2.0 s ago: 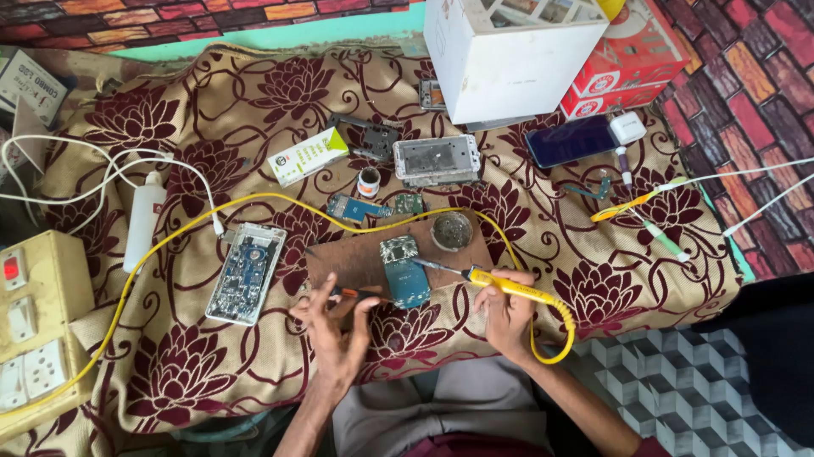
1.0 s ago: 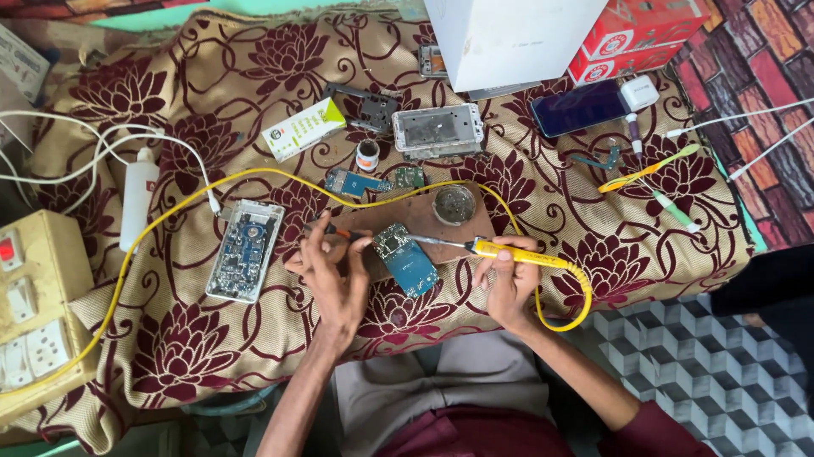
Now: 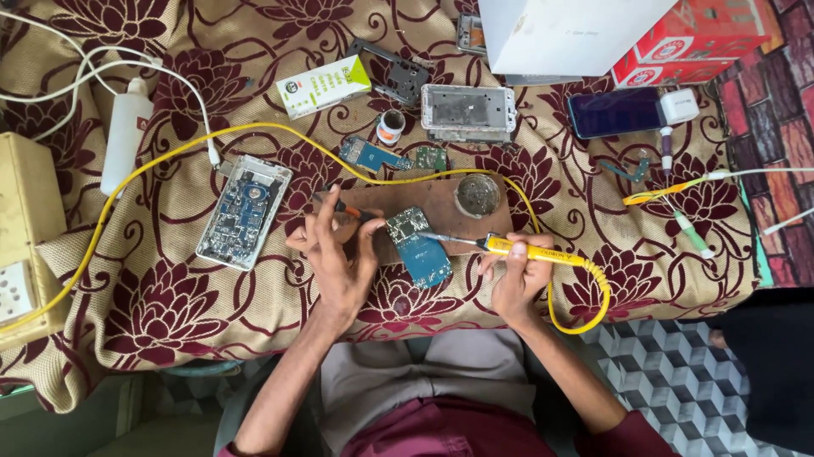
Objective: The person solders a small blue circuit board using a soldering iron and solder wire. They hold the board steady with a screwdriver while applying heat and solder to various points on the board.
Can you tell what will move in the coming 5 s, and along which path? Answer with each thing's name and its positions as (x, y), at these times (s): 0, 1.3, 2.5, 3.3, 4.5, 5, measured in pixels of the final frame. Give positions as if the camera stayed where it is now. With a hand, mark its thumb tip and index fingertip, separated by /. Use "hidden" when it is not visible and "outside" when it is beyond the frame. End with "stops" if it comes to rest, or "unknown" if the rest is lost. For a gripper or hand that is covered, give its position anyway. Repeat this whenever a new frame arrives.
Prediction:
yellow soldering iron: (504, 246) (495, 230) (496, 235) (492, 241) (514, 235) (550, 237)
orange and black screwdriver: (351, 211) (350, 211) (350, 212) (348, 215) (344, 216) (358, 255)
left hand: (374, 221)/(335, 190) (366, 224)/(336, 194) (366, 225)/(335, 194) (365, 222)/(332, 196) (363, 231)/(324, 202) (376, 262)/(348, 235)
right hand: (517, 245)/(511, 242) (501, 212)/(508, 230) (502, 220)/(503, 235) (497, 232)/(497, 238) (531, 221)/(512, 228) (572, 222)/(547, 227)

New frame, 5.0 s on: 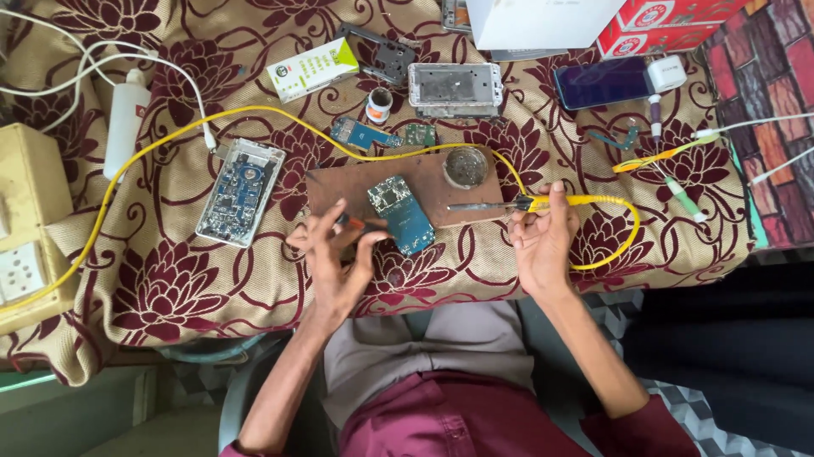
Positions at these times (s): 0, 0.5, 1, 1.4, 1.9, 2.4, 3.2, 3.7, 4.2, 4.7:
yellow soldering iron: (543, 202) (542, 209) (534, 219) (533, 225) (554, 215) (563, 213) (548, 209) (558, 209) (541, 206) (484, 191)
orange and black screwdriver: (355, 223) (340, 185) (327, 210) (350, 254) (363, 221) (362, 160) (325, 233) (371, 208) (308, 214) (312, 211)
blue rectangular circuit board: (401, 215) (400, 219) (396, 231) (390, 232) (407, 207) (411, 205) (388, 210) (385, 213) (383, 206) (390, 208)
left hand: (373, 232)/(344, 203) (364, 192)/(319, 165) (346, 213)/(310, 194) (367, 260)/(341, 247) (383, 230)/(348, 206) (387, 175)/(353, 137) (344, 249)/(300, 215) (391, 214)/(358, 184) (325, 218)/(280, 201) (336, 215)/(283, 196)
right hand: (564, 186)/(541, 193) (561, 192)/(539, 203) (558, 216)/(534, 211) (560, 222)/(534, 219) (585, 213)/(555, 209) (599, 209)/(571, 206) (579, 209)/(554, 203) (590, 207)/(563, 199) (581, 203)/(551, 197) (505, 188)/(496, 180)

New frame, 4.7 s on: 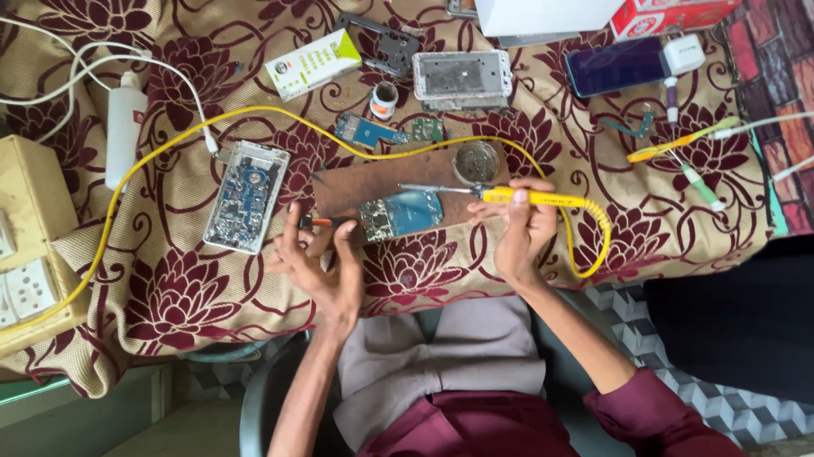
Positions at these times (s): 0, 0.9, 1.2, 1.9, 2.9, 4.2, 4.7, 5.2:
yellow soldering iron: (499, 196) (491, 189) (489, 196) (483, 202) (527, 186) (489, 197) (490, 199) (496, 199)
right hand: (521, 193)/(512, 183) (515, 184)/(500, 177) (507, 187)/(500, 193) (497, 193)/(497, 205) (553, 173)/(533, 182) (506, 195)/(495, 190) (508, 195)/(497, 194) (517, 193)/(504, 195)

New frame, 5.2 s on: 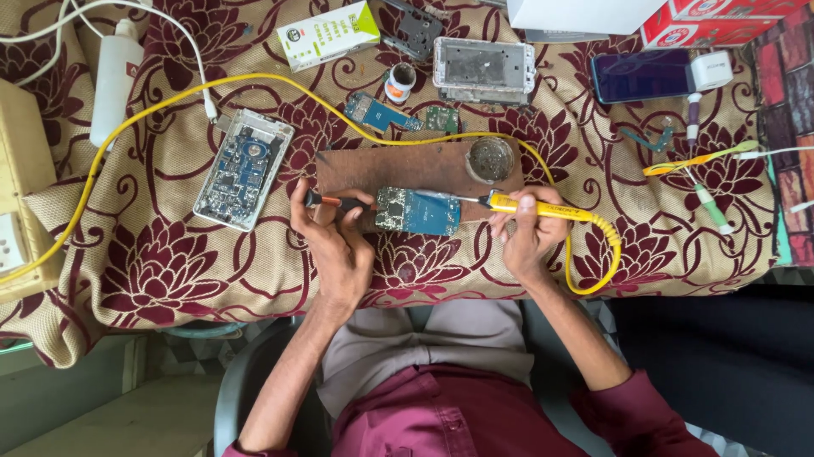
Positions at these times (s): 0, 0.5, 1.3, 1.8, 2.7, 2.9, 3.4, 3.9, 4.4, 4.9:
yellow soldering iron: (504, 202) (504, 200) (506, 204) (556, 197) (553, 201) (540, 211) (532, 220) (527, 225) (540, 223) (535, 219)
orange and black screwdriver: (333, 201) (332, 200) (333, 200) (330, 212) (386, 208) (342, 196) (331, 201) (332, 204) (325, 206) (325, 203)
blue rectangular circuit board: (417, 212) (417, 212) (417, 212) (411, 214) (413, 206) (412, 211) (414, 203) (415, 196) stops
left hand: (343, 219)/(305, 182) (343, 215)/(303, 181) (343, 216)/(305, 181) (341, 221)/(302, 199) (395, 216)/(374, 192) (361, 202)/(311, 183) (351, 206)/(303, 184) (351, 211)/(306, 191) (342, 209)/(291, 192) (348, 210)/(290, 188)
right hand: (526, 199)/(512, 199) (528, 196)/(514, 195) (528, 199)/(516, 199) (588, 189)/(563, 190) (588, 199)/(568, 193) (573, 210)/(554, 205) (562, 217)/(552, 213) (554, 220)/(546, 218) (577, 218)/(566, 214) (562, 215)/(552, 221)

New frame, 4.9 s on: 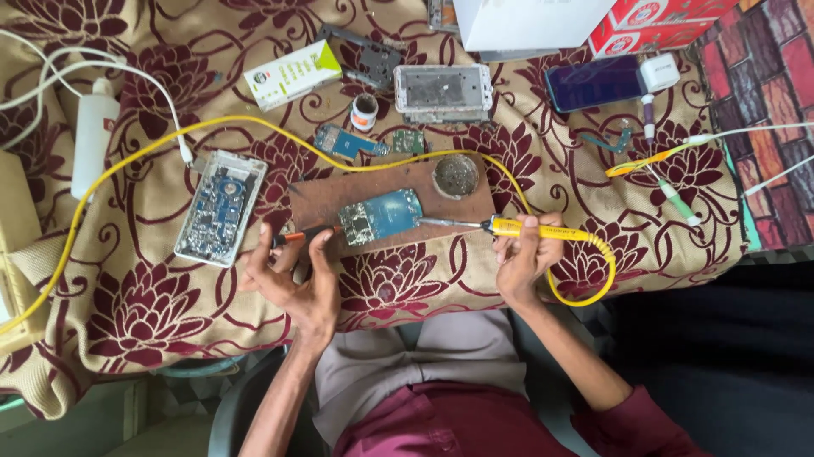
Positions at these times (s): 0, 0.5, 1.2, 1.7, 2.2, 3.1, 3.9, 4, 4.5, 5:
left hand: (323, 239)/(263, 224) (323, 237)/(268, 220) (324, 226)/(270, 207) (320, 235)/(272, 208) (316, 233)/(271, 212) (316, 235)/(267, 213) (316, 237)/(268, 213) (316, 236)/(265, 213) (315, 238)/(266, 210) (314, 242)/(268, 220)
right hand: (530, 221)/(523, 227) (525, 221)/(519, 230) (520, 219)/(518, 232) (534, 221)/(521, 228) (531, 222)/(521, 228) (524, 221)/(521, 231) (540, 209)/(531, 219) (536, 210)/(525, 222) (530, 201)/(520, 214) (542, 207)/(523, 217)

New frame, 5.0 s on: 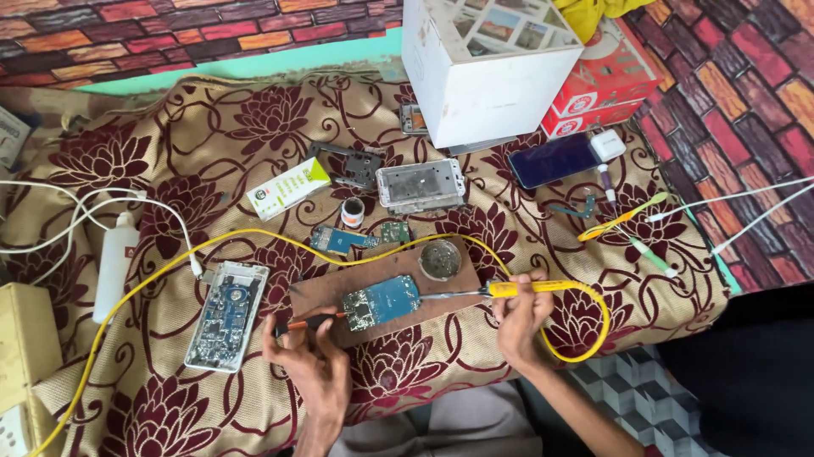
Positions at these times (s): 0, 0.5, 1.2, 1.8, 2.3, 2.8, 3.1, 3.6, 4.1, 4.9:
yellow soldering iron: (501, 289) (493, 298) (482, 288) (496, 293) (494, 293) (505, 289) (498, 288) (494, 300) (493, 301) (496, 295)
left hand: (320, 332)/(277, 315) (319, 326)/(280, 312) (319, 331)/(272, 315) (321, 332)/(274, 317) (325, 334)/(282, 319) (325, 334)/(282, 320) (321, 330)/(275, 320) (331, 329)/(292, 322) (325, 333)/(275, 321) (325, 332)/(273, 327)
right hand: (527, 276)/(513, 288) (513, 287)/(511, 302) (484, 274)/(495, 292) (510, 280)/(513, 298) (506, 277)/(504, 293) (526, 271)/(507, 280) (519, 275)/(502, 284) (517, 294)/(509, 297) (518, 296)/(511, 299) (519, 289)/(513, 292)

